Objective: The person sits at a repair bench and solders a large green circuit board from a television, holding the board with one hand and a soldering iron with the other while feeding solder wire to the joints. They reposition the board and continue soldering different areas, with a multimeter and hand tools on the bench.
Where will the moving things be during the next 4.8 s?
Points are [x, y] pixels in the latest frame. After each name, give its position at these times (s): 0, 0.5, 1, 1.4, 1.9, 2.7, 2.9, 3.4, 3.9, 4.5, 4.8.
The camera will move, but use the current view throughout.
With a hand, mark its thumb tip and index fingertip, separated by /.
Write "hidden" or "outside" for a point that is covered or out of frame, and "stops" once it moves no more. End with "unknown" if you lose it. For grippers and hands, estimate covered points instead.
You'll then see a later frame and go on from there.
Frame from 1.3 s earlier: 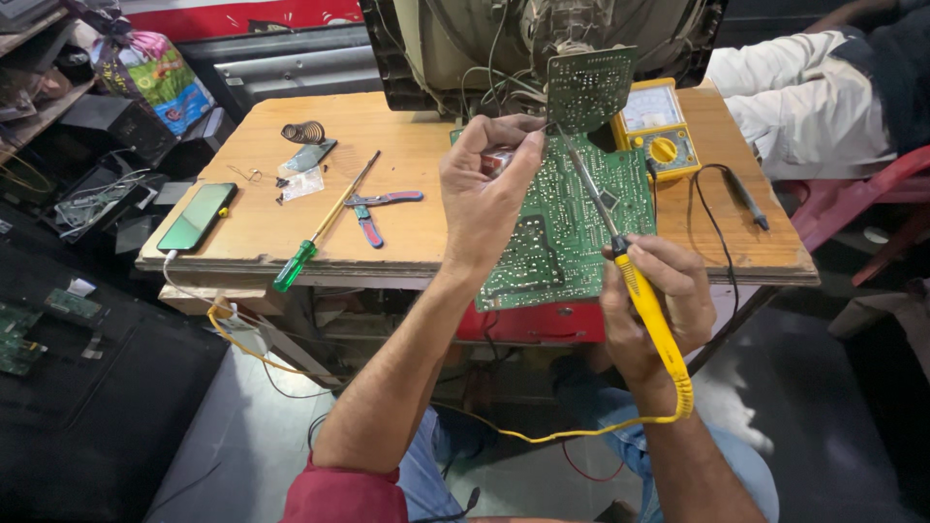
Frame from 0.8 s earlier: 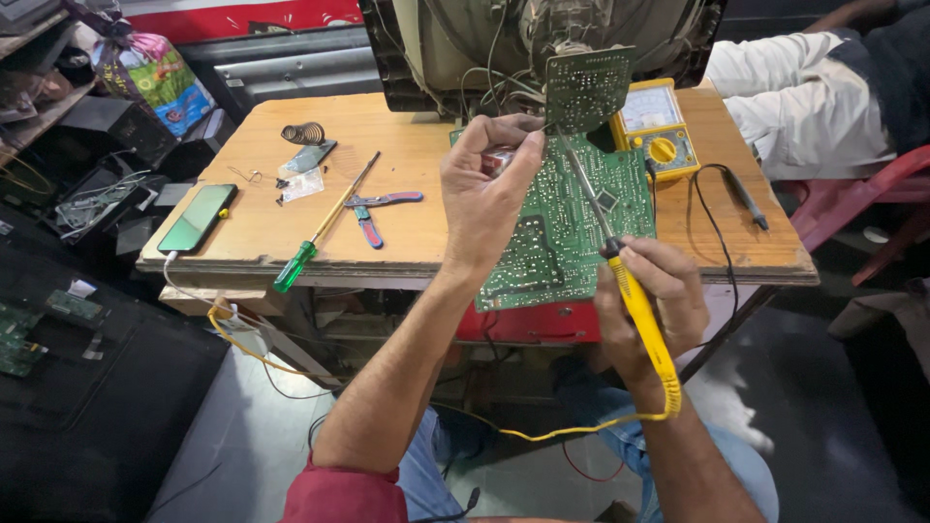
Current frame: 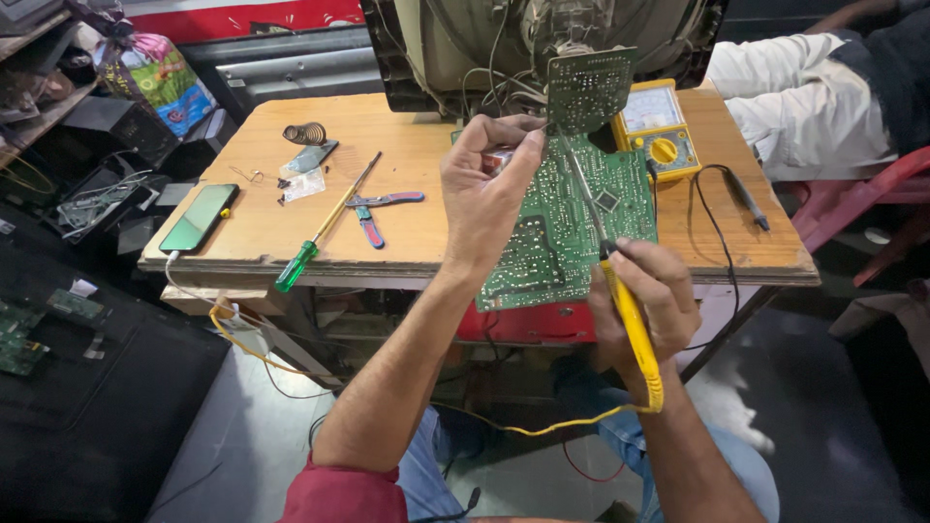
left hand: [536, 136]/[530, 147] [535, 135]/[530, 146] [534, 135]/[528, 144] [533, 135]/[529, 143] [530, 135]/[525, 142] [534, 135]/[529, 144] [534, 134]/[531, 139] [529, 131]/[526, 136] [531, 125]/[530, 130] stops

